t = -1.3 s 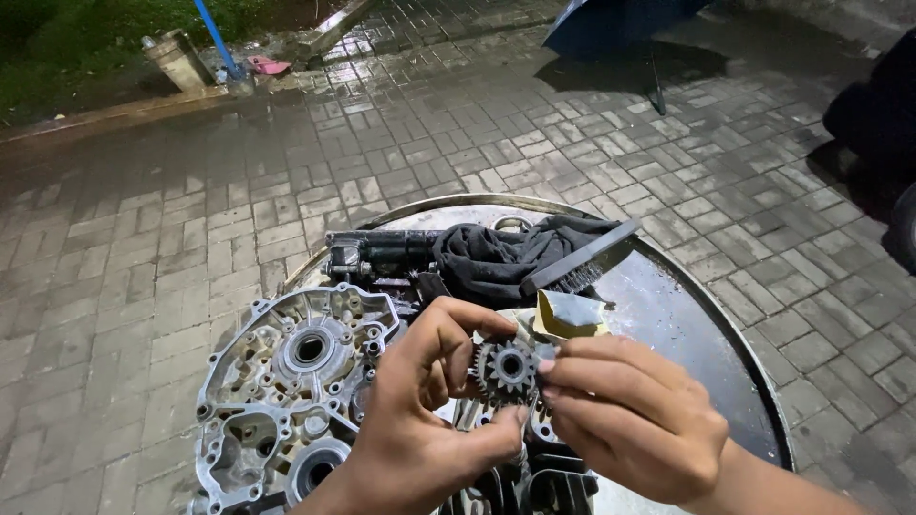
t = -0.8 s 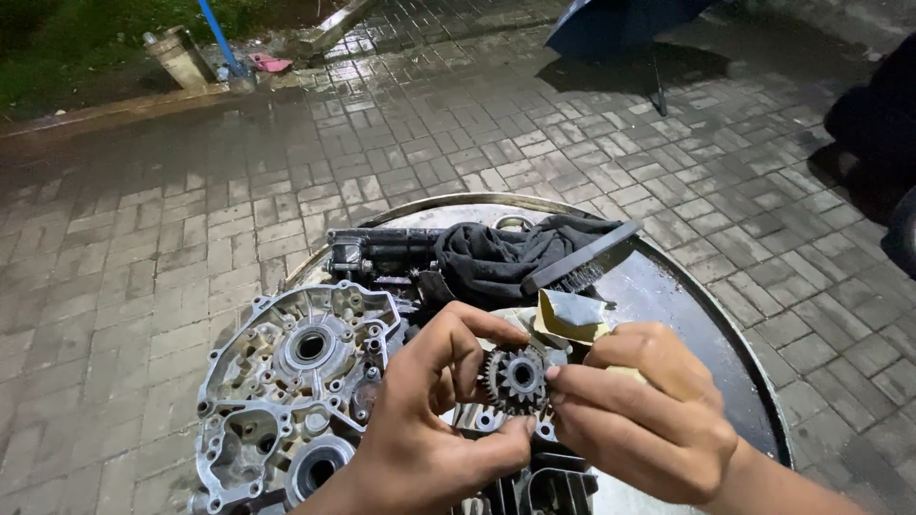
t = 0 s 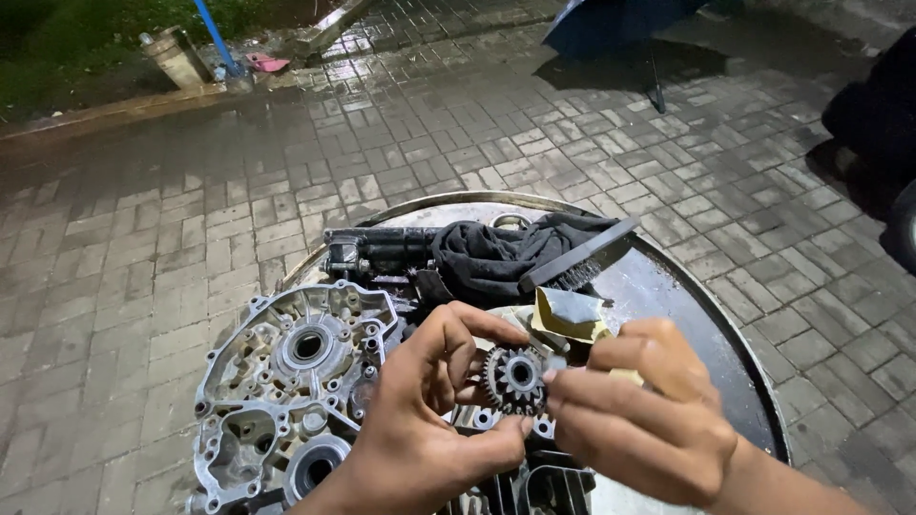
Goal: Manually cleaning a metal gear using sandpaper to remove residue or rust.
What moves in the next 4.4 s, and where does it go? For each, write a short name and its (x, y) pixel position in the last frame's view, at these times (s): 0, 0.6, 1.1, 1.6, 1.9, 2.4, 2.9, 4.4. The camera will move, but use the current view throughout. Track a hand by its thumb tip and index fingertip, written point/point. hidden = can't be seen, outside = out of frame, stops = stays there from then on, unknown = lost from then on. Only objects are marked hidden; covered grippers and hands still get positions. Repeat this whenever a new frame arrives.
small metal gear: (517, 376) (509, 369) (506, 368) (515, 375) (516, 375) (521, 379) (527, 386) (475, 339)
small piece of sandpaper: (555, 365) (550, 381) (546, 368) (557, 372) (555, 374) (553, 368) (559, 369) (542, 336)
left hand: (523, 421)/(454, 390) (515, 410)/(449, 387) (520, 410)/(450, 384) (514, 417)/(462, 396) (512, 417)/(465, 395) (515, 417)/(466, 402) (523, 423)/(470, 414) (486, 372)/(452, 359)
right hand: (547, 405)/(551, 408) (551, 432)/(564, 422) (569, 411)/(553, 383) (552, 387)/(565, 384) (547, 390)/(563, 387) (545, 384)/(568, 387) (548, 384)/(577, 390) (548, 355)/(538, 334)

